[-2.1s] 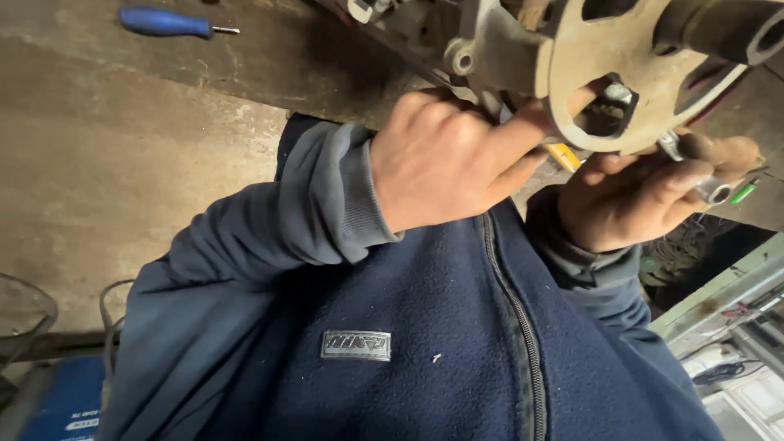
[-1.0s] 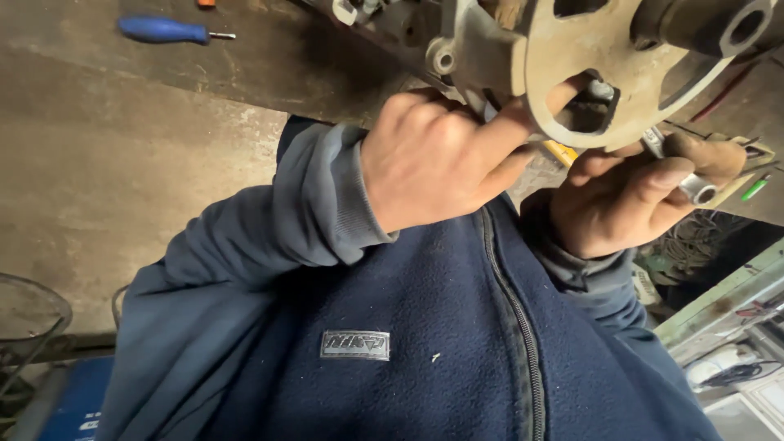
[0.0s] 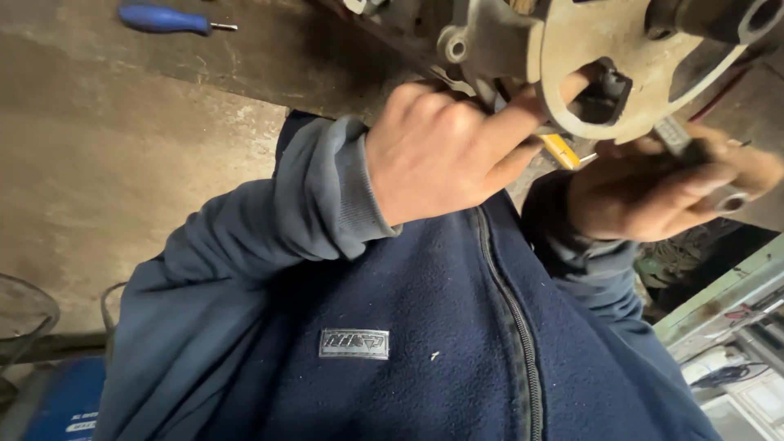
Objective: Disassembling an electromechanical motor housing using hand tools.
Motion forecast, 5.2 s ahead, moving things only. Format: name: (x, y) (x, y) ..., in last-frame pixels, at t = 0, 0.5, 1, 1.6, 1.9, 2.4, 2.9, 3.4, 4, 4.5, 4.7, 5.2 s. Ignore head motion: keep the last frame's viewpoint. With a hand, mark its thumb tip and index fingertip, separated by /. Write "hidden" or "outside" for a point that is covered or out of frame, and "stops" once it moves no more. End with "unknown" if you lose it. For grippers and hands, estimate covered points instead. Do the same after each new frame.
steel combination wrench: (674, 138) (689, 127) (703, 116) (700, 79) (707, 66) (670, 137) (717, 49) (710, 51) (679, 131) (720, 48) (717, 32) (662, 139)
left hand: (535, 143)/(573, 77) (532, 157)/(576, 89) (541, 152)/(572, 87) (540, 155)/(573, 90) (538, 155)/(577, 87) (542, 155)/(570, 87) (535, 157)/(580, 87) (534, 156)/(568, 87) (535, 158)/(577, 86) (530, 156)/(577, 86) (529, 153)/(571, 92) (530, 154)/(569, 95)
right hand: (709, 162)/(713, 145) (774, 57)/(730, 20) (755, 151)/(745, 102) outside/(716, 62) outside/(725, 52) (713, 171)/(695, 137) outside/(762, 37) outside/(765, 14) (735, 153)/(721, 122) outside/(763, 38) outside/(762, 37) (717, 169)/(693, 141)

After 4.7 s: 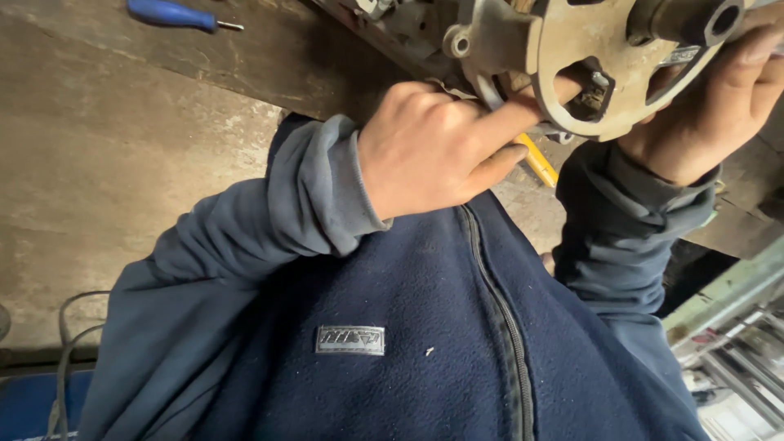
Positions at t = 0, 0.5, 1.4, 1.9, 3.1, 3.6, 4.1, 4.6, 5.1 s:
steel combination wrench: (685, 55) (639, 147) (640, 142) (693, 56) (702, 79) (714, 58) (687, 111) (652, 116) (648, 158)
left hand: (520, 151)/(561, 92) (521, 152)/(558, 96) (520, 154)/(562, 91) (520, 154)/(535, 108) (520, 154)/(564, 93) (526, 151)/(567, 90) (527, 150)/(576, 94) (512, 165)/(564, 95) (536, 216)/(520, 90)
right hand: (765, 72)/(723, 61) (689, 173)/(667, 149) (677, 176)/(655, 149) (767, 49)/(726, 43) (765, 96)/(728, 78) outside (716, 117)/(713, 86) (692, 134)/(696, 114) (677, 143)/(657, 129)

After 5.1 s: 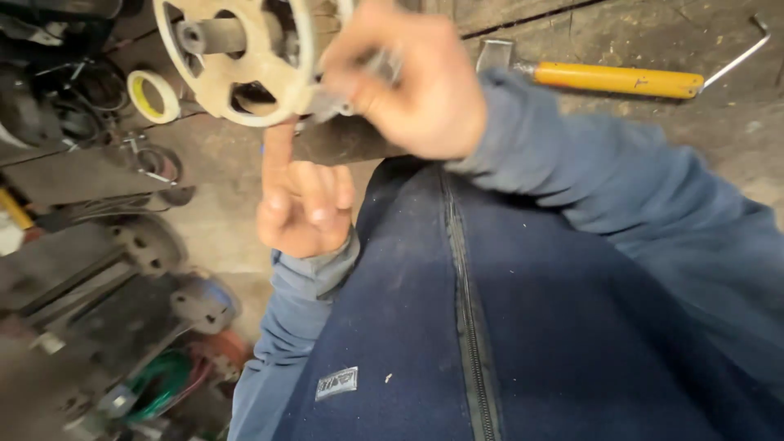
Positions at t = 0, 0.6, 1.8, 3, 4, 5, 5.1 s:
steel combination wrench: (349, 92) (410, 68) (494, 42) (315, 30) (373, 91) (349, 97) (364, 89)
left hand: (269, 191)/(287, 101) (257, 192)/(257, 126) (293, 181)/(292, 113) (325, 144)/(274, 113) (322, 153)/(249, 117) (314, 165)/(242, 123) (317, 157)/(241, 123)
right hand: (337, 69)/(343, 62) (395, 75)/(391, 75) (482, 23)/(476, 24) outside (351, 89)/(355, 74) (349, 97)/(344, 92) (352, 84)/(349, 79)

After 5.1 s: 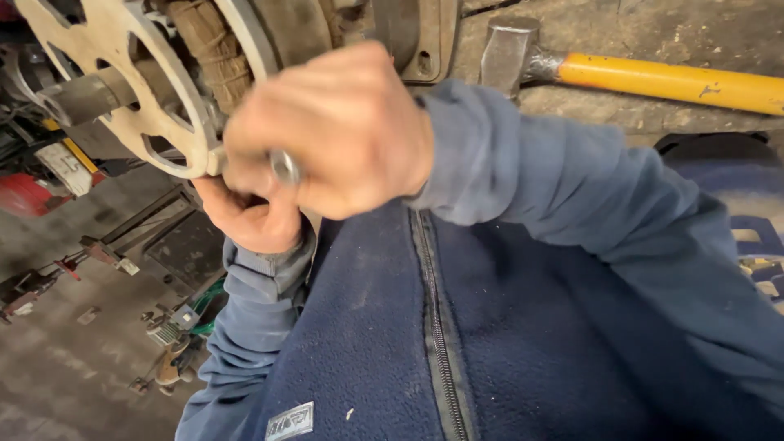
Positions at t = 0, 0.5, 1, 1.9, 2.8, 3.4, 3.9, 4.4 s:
steel combination wrench: (277, 163) (203, 85) hidden hidden hidden hidden hidden hidden
electric motor with slotted metal end housing: (220, 59) (220, 59) (220, 59) (220, 59) (220, 59) (220, 59) (220, 59) (224, 29)
left hand: (290, 174)/(199, 139) (285, 169)/(219, 138) (307, 162)/(238, 120) (310, 140)/(245, 95) (310, 147)/(249, 101) (297, 143)/(236, 103) (275, 165)/(232, 140) (196, 139)/(174, 68)
right hand: (255, 161)/(256, 149) (213, 24)/(185, 34) (319, 32)/(316, 60) (340, 127)/(246, 52) (356, 91)/(265, 49) (357, 91)/(264, 55) (363, 69)/(258, 13) outside

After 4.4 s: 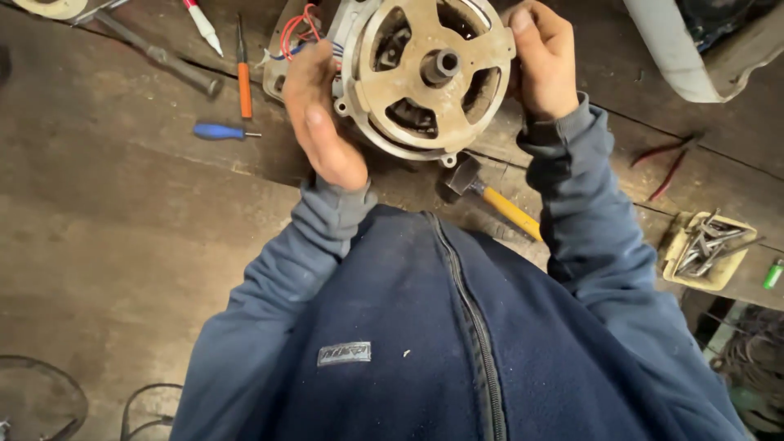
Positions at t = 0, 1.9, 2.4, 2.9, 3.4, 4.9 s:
electric motor with slotted metal end housing: (414, 71) (417, 77) (414, 89) (409, 111) stops
left hand: (314, 112)/(312, 51) (363, 7)/(366, 5) unknown
right hand: (526, 12)/(505, 30) (495, 113)/(461, 136) (468, 160)/(442, 172) (460, 183)/(477, 167) (422, 181)/(439, 134) (428, 181)/(438, 118)

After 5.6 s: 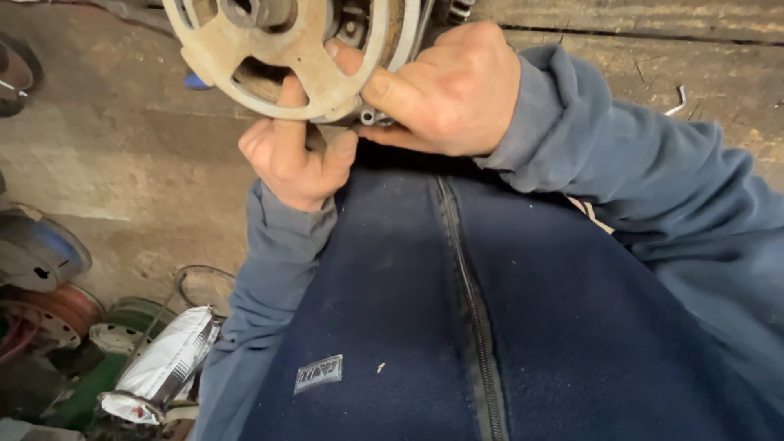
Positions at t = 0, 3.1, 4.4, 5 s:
steel combination wrench: hidden hidden (354, 5) (368, 75)
electric motor with slotted metal end housing: (306, 39) (294, 71) (345, 14) (345, 14)
left hand: (356, 125)/(296, 63) (235, 93)/(184, 44) (196, 85)/(107, 16) (218, 93)/(114, 25)
right hand: (369, 130)/(335, 53) (503, 46)/(520, 16) outside (353, 123)/(370, 83)

